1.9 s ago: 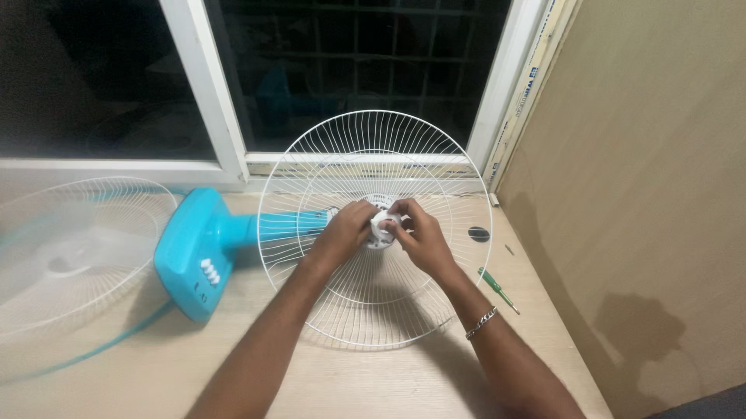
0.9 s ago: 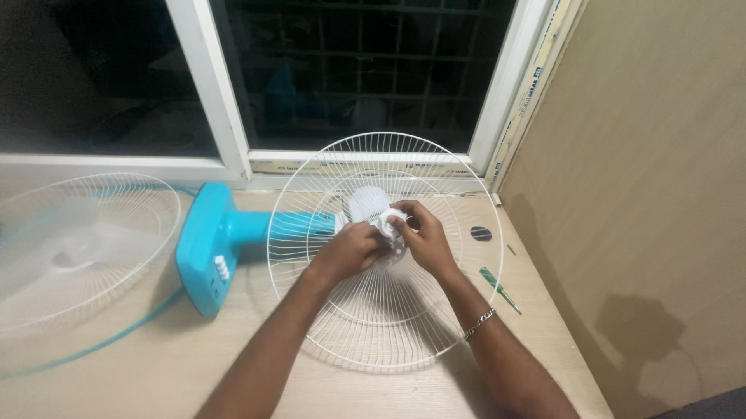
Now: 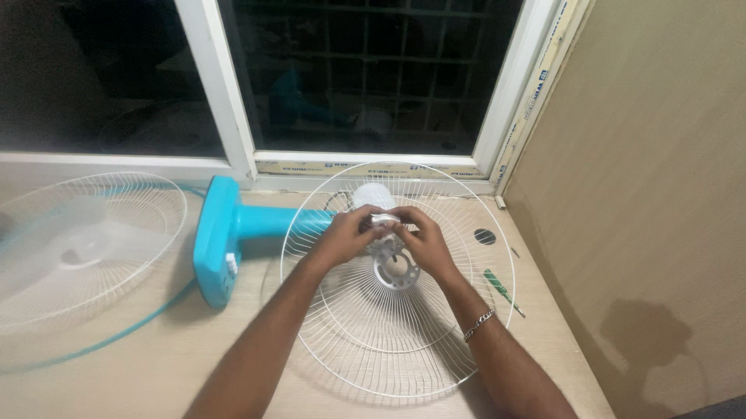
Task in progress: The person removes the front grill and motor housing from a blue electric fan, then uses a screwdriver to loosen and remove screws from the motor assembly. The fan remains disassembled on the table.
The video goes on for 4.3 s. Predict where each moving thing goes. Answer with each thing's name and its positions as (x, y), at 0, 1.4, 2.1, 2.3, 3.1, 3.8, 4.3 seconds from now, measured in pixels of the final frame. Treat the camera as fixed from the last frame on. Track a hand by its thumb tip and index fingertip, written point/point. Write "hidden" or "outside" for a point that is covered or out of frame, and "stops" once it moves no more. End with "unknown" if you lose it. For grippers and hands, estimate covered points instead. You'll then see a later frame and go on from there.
white wire rear fan grill: (395, 270) (396, 271) (395, 268) (395, 267) (405, 249) (438, 208) (433, 174)
white plastic ring nut: (384, 220) (163, 190) (379, 225) (394, 216) (541, 249) (528, 253) (528, 253)
left hand: (389, 231)/(385, 217) (161, 196)/(150, 190) (355, 232)/(351, 209) (308, 210)/(301, 198) (322, 188)/(323, 184) (332, 173)/(338, 170) (325, 187)/(316, 157)
right hand: (391, 225)/(389, 213) (370, 244)/(376, 232) (377, 233)/(372, 228) (392, 226)/(388, 219) (533, 263)/(537, 254) (582, 254)/(536, 243) (548, 209)/(525, 194)

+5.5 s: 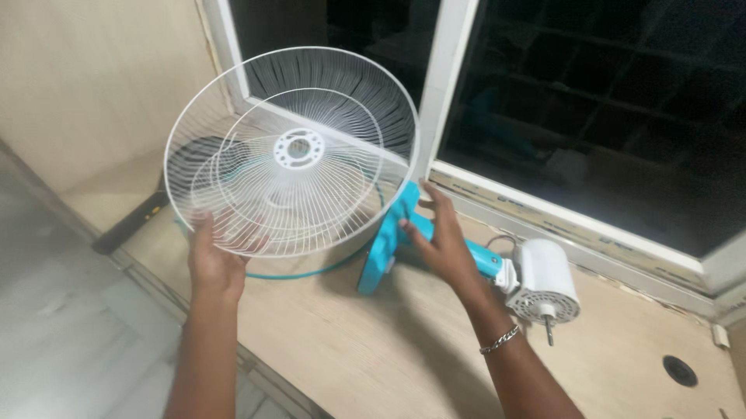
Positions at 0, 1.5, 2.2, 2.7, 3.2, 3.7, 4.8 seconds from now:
blue fan body with white motor: (460, 250) (362, 220) (250, 223) (236, 234) (237, 240) (235, 243) (229, 244)
white wire rear fan grill: (298, 149) outside stops
green screwdriver: (471, 290) (471, 290) (471, 290) (471, 290) (471, 290) (471, 290) (432, 237)
left hand: (205, 214)/(224, 199) (334, 236)/(323, 225) (324, 226)/(326, 221) (311, 235)/(309, 241) (316, 255)/(313, 272) (338, 287)/(318, 229) (338, 267)/(316, 222)
right hand: (404, 224)/(426, 185) (434, 209)/(446, 193) (367, 242)/(367, 237) (341, 276)/(339, 262) (350, 257)/(348, 251) (344, 255)/(342, 248) (432, 244)/(430, 231)

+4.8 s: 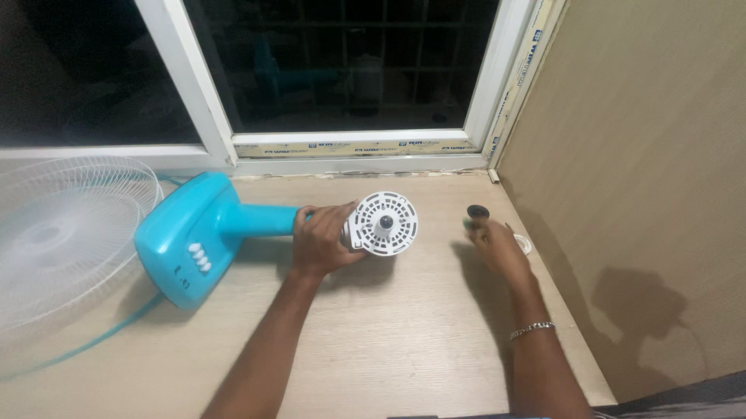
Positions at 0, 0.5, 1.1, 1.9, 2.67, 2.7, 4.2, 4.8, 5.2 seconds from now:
green screwdriver: (472, 226) (413, 195) (412, 222) (406, 196) (404, 200) (404, 200) (409, 212) (429, 201) (422, 196)
left hand: (375, 250)/(357, 204) (374, 250)/(357, 205) (372, 247)/(353, 202) (369, 240)/(357, 195) (371, 241)/(356, 194) (371, 242)/(355, 195) (367, 245)/(354, 202) (374, 259)/(360, 208) (376, 269)/(368, 223)
right hand: (468, 234)/(465, 222) (416, 194)/(422, 185) (406, 222)/(417, 211) (407, 195)/(414, 186) (405, 199)/(413, 191) (405, 199)/(414, 192) (412, 211)/(419, 204) (427, 200)/(424, 193) (422, 197)/(413, 191)

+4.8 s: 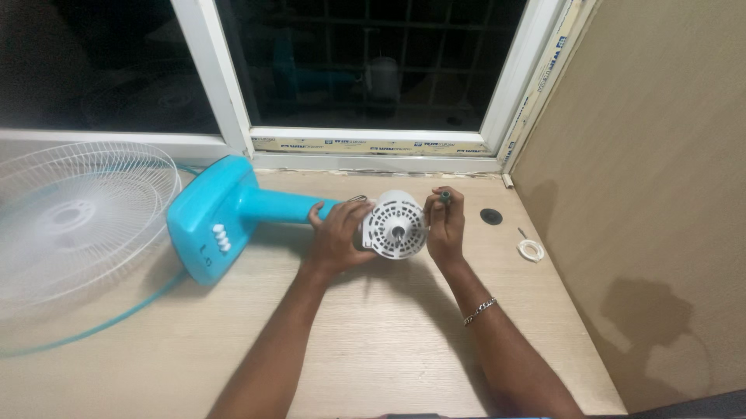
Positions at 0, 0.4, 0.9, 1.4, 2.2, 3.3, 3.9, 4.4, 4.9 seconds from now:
green screwdriver: (443, 199) (436, 194) (430, 202) (429, 211) (424, 212) (404, 197) (405, 193) (404, 199) (411, 199)
left hand: (383, 257)/(372, 205) (384, 266)/(378, 220) (383, 265)/(380, 222) (381, 253)/(371, 205) (378, 251)/(369, 205) (380, 246)/(366, 200) (379, 242)/(368, 202) (379, 244)/(363, 205) (379, 244)/(361, 206)
right hand: (439, 200)/(435, 193) (433, 197)/(425, 191) (421, 204)/(423, 194) (425, 213)/(431, 203) (415, 213)/(423, 202) (397, 199)/(395, 184) (396, 197)/(403, 176) (395, 206)/(399, 186) (397, 200)/(406, 182)

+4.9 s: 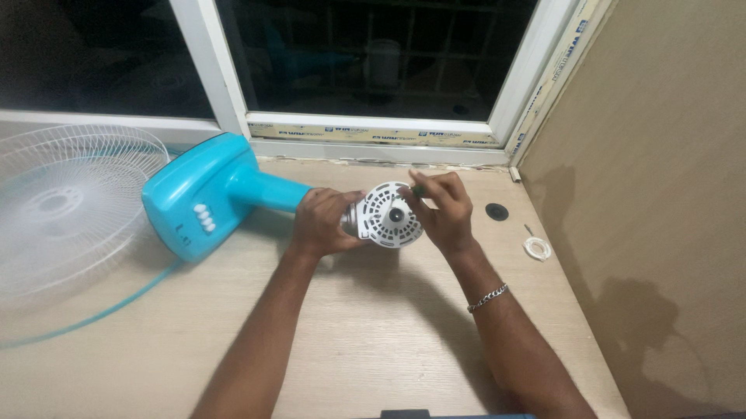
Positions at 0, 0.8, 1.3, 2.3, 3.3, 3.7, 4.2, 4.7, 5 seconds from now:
right hand: (401, 192)/(412, 173) (398, 199)/(415, 188) (400, 196)/(415, 189) (398, 201)/(406, 193) (399, 200)/(404, 190) (390, 216)/(396, 202) (399, 212)/(401, 198) (407, 203)/(405, 193) (402, 206)/(404, 193)

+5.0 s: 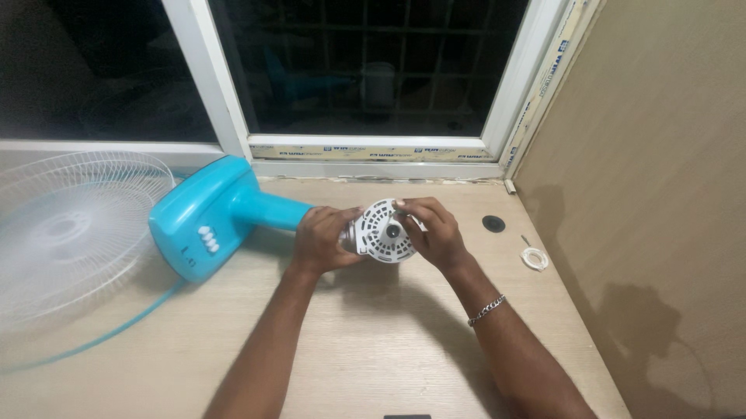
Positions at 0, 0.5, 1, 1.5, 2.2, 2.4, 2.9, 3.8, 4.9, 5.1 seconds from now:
right hand: (396, 220)/(397, 208) (392, 225)/(394, 215) (396, 219)/(397, 209) (387, 235)/(392, 221) (394, 221)/(397, 210) (393, 229)/(396, 217) (392, 231)/(396, 226) (397, 225)/(399, 218) (392, 224)/(395, 216) (394, 223)/(393, 215)

